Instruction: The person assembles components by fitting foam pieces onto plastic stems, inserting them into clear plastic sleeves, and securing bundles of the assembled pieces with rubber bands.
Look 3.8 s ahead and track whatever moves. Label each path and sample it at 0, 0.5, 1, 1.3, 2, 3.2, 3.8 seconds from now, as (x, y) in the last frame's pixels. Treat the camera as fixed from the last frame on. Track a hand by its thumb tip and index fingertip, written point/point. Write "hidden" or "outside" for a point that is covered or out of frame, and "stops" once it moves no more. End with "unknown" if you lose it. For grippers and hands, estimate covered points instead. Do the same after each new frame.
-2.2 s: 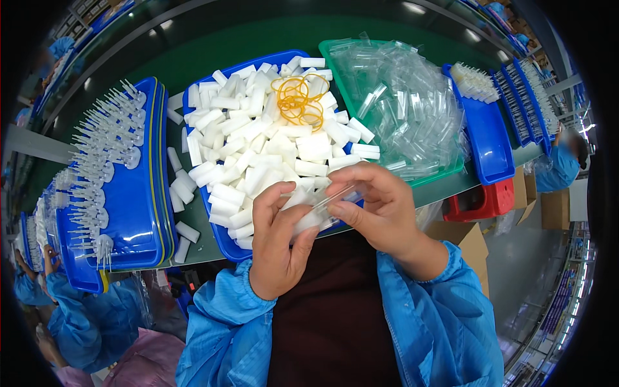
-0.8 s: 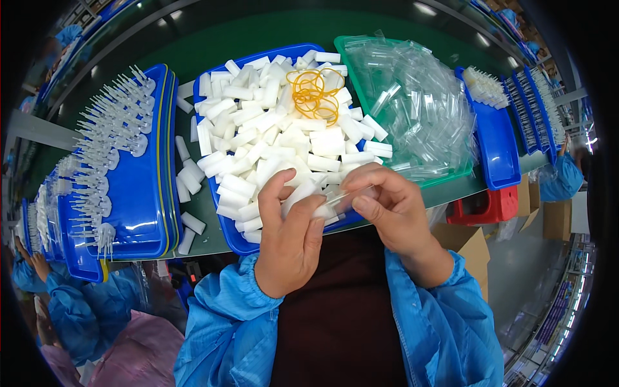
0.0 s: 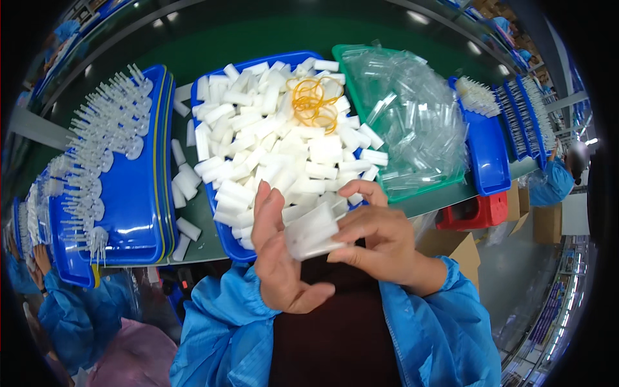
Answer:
pronged holder with foam pieces and clear sleeves: (315, 228) (311, 231) (307, 232) (298, 219) (304, 208) (312, 211) (313, 225)
clear plastic sleeve: hidden hidden hidden (368, 57) (340, 191) (342, 211) hidden
left hand: (322, 304)/(273, 236) (308, 250)/(303, 228) (303, 248)/(295, 227) (306, 239)/(299, 216) (314, 224)/(310, 202) (322, 227)/(317, 212) (320, 299)/(279, 228)
right hand: (332, 259)/(338, 242) (374, 117)/(363, 96) (378, 64)/(365, 60) (365, 63)/(355, 51) (353, 191)/(336, 165) (358, 214)/(351, 195) (329, 251)/(328, 233)

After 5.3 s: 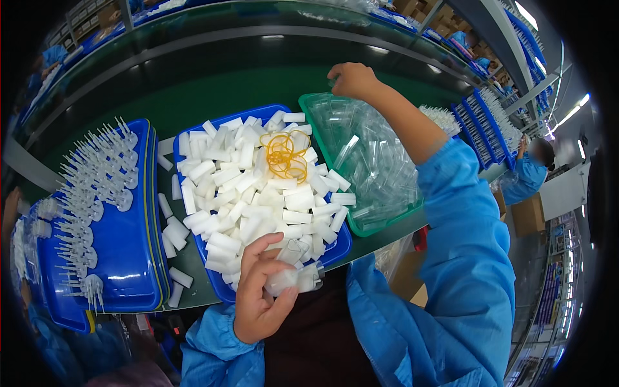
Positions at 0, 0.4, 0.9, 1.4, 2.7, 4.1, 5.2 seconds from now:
pronged holder with foam pieces and clear sleeves: (293, 275) (296, 256) (296, 253) (300, 254) (299, 252) (306, 298) (268, 280)
clear plastic sleeve: (335, 83) (332, 210) (324, 235) (331, 234) (319, 252) hidden hidden
left hand: (296, 289)/(294, 270) (301, 273)/(301, 251) (304, 268)/(300, 249) (307, 265)/(300, 248) (303, 264)/(301, 252) (314, 335)/(312, 251) (303, 289)/(289, 265)
right hand: (337, 92)/(336, 82) (346, 210)/(330, 177) (330, 242)/(321, 214) (336, 239)/(329, 220) (337, 253)/(329, 237) (338, 323)/(327, 306) (290, 161)/(293, 154)

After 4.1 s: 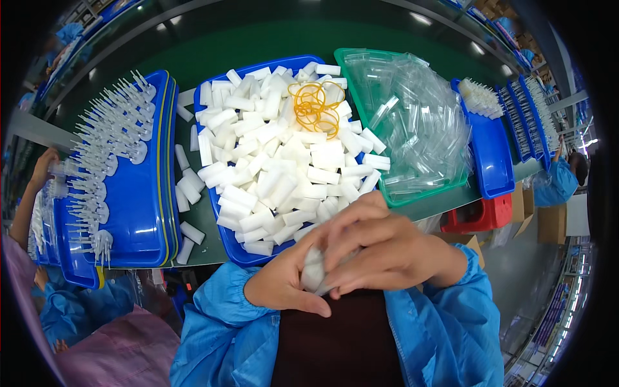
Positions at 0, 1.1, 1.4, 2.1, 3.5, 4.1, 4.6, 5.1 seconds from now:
pronged holder with foam pieces and clear sleeves: (319, 269) (280, 243) (281, 268) (300, 238) (345, 232) (350, 234) stops
yellow rubber band: hidden (305, 110) (318, 212) (334, 267) (347, 232) (350, 234) stops
yellow rubber band: hidden (262, 108) (231, 135) stops
left hand: (321, 313)/(332, 216) (318, 257)/(304, 229) (295, 301)/(292, 262) (332, 256)/(273, 172) (332, 227)/(326, 181) (337, 231)/(328, 184) (342, 232)/(337, 185) (350, 234)/(335, 186)
right hand: (350, 302)/(340, 281) (315, 111)/(319, 104) (330, 205)/(334, 197) (428, 295)/(394, 308) (344, 256)/(344, 189) (338, 267)/(355, 206) (344, 260)/(355, 207) (341, 255)/(360, 205)

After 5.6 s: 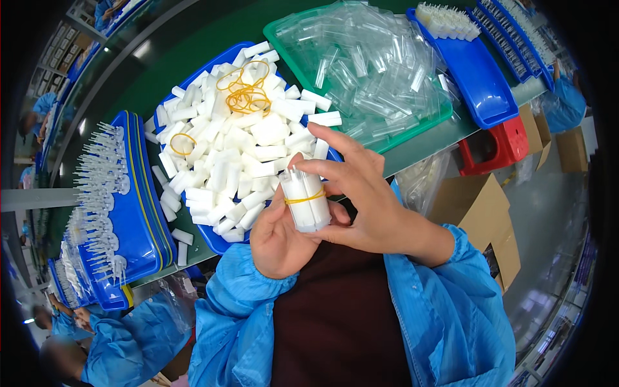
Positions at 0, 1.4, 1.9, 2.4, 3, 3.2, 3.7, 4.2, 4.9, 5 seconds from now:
pronged holder with foam pieces and clear sleeves: (306, 198) (358, 187) (341, 176) (415, 138) (471, 44) (451, 42) (457, 46) (458, 37) hidden hidden
yellow rubber band: (305, 198) (355, 190) (341, 176) (414, 140) (471, 44) (451, 42) hidden hidden hidden hidden
left hand: (275, 194)/(302, 155) (340, 183)/(354, 157) (310, 176)/(355, 173) (331, 210)/(351, 173) (293, 267)/(305, 220) (280, 268)/(286, 223) (271, 292)/(274, 243) (136, 257)/(119, 251) (124, 278)/(116, 278) (129, 277)/(121, 276)
right hand: (314, 228)/(302, 166) (357, 180)/(350, 154) (342, 212)/(341, 145) (399, 181)/(444, 115) (463, 49)/(483, 34) (443, 56)/(457, 34) (459, 63)/(461, 40) (459, 44)/(465, 27) (259, 169)/(241, 151) (249, 173)/(231, 156)

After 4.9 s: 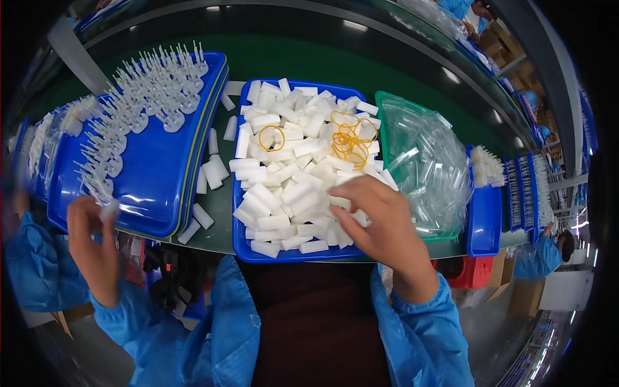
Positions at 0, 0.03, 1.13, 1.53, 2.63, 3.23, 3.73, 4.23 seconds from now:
white plastic pronged holder: (104, 201) (114, 204) (307, 255) (321, 254) (313, 252) (300, 255) (276, 246) (296, 248)
white foam piece: hidden hidden (363, 202) (353, 209) (333, 231) (310, 254) (287, 245) (305, 244)
white foam piece: hidden hidden hidden hidden hidden hidden (321, 172) (358, 169)
left hand: (107, 216)/(99, 210) (116, 219)/(108, 214) (298, 281)/(298, 270) (310, 279)/(311, 271) (303, 273)/(302, 260) (288, 271)/(286, 265) (273, 269)/(266, 261) (289, 269)/(293, 264)
right hand: (342, 213)/(343, 193) (332, 211)/(331, 190) (356, 203)/(356, 175) (352, 212)/(347, 176) (344, 226)/(335, 205) (319, 248)/(315, 234) (326, 180)/(324, 167) (345, 173)/(353, 158)

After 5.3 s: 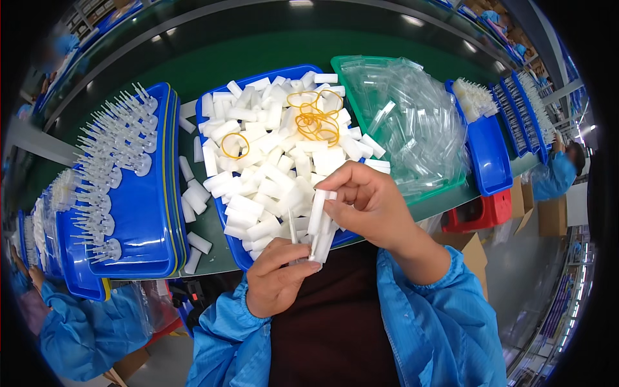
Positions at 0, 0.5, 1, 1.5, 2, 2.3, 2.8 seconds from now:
white plastic pronged holder: (308, 244) (310, 250) (294, 245) (289, 245) (292, 249) (296, 247) (290, 251)
white foam piece: (326, 240) (324, 248) (304, 249) (302, 247) (307, 254) (310, 249) (302, 251)
white foam piece: (320, 211) (314, 242) (289, 237) (285, 237) (294, 251) stops
left hand: (310, 268)/(318, 266) (306, 265)/(306, 259) (296, 267)/(290, 256) (289, 269)/(281, 255) (292, 268)/(284, 253) (292, 269)/(284, 254) (294, 272)/(286, 267)
right hand: (328, 210)/(321, 191) (333, 233)/(329, 227) (307, 242)/(291, 228) (301, 232)/(284, 213) (309, 240)/(302, 232) (315, 238)/(303, 228) (305, 174)/(318, 156)

